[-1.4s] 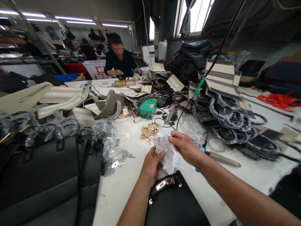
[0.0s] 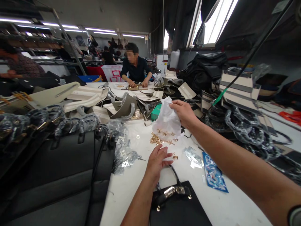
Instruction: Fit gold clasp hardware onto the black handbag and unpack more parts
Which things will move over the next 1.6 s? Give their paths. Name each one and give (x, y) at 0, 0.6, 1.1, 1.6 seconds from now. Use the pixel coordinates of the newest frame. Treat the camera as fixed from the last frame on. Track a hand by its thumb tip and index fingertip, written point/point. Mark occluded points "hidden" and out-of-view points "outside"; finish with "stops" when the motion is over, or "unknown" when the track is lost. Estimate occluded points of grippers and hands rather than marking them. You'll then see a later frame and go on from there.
white tissue wrapping paper: (167, 121) (171, 112) (169, 141) (184, 135)
left hand: (166, 149)/(163, 145) (166, 148)/(164, 146) (158, 146)/(153, 140) (162, 131)/(161, 133)
right hand: (167, 108)/(167, 109) (175, 91)/(174, 91) (174, 138)/(171, 137) (183, 145)/(180, 144)

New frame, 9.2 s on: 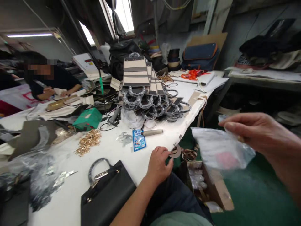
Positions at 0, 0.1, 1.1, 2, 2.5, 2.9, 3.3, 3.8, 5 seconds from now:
large clear plastic bag with pink label: (205, 154) (209, 142) (158, 131) (153, 134) (155, 134) (154, 136) (155, 135) (155, 135) (157, 114)
left hand: (172, 160)/(173, 156) (169, 161)/(167, 153) (154, 144)/(160, 144) (151, 142)/(154, 144) (152, 144)/(154, 146) (153, 144)/(155, 146) (154, 143)/(155, 145) (154, 143)/(155, 146) (155, 175)/(161, 169)

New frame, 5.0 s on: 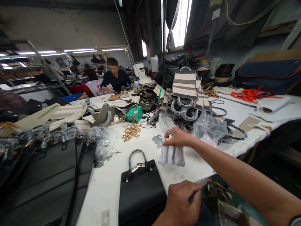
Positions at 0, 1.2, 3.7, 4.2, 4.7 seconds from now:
small clear packet of wrapped hardware: (172, 154) (166, 153) hidden hidden (170, 145)
white tissue wrapping sheet: hidden (160, 150) (153, 142) (152, 141) (144, 137)
left hand: (198, 191)/(204, 188) (161, 150)/(161, 147) (149, 134)/(146, 134) (143, 129)/(143, 129) (130, 128)/(131, 127)

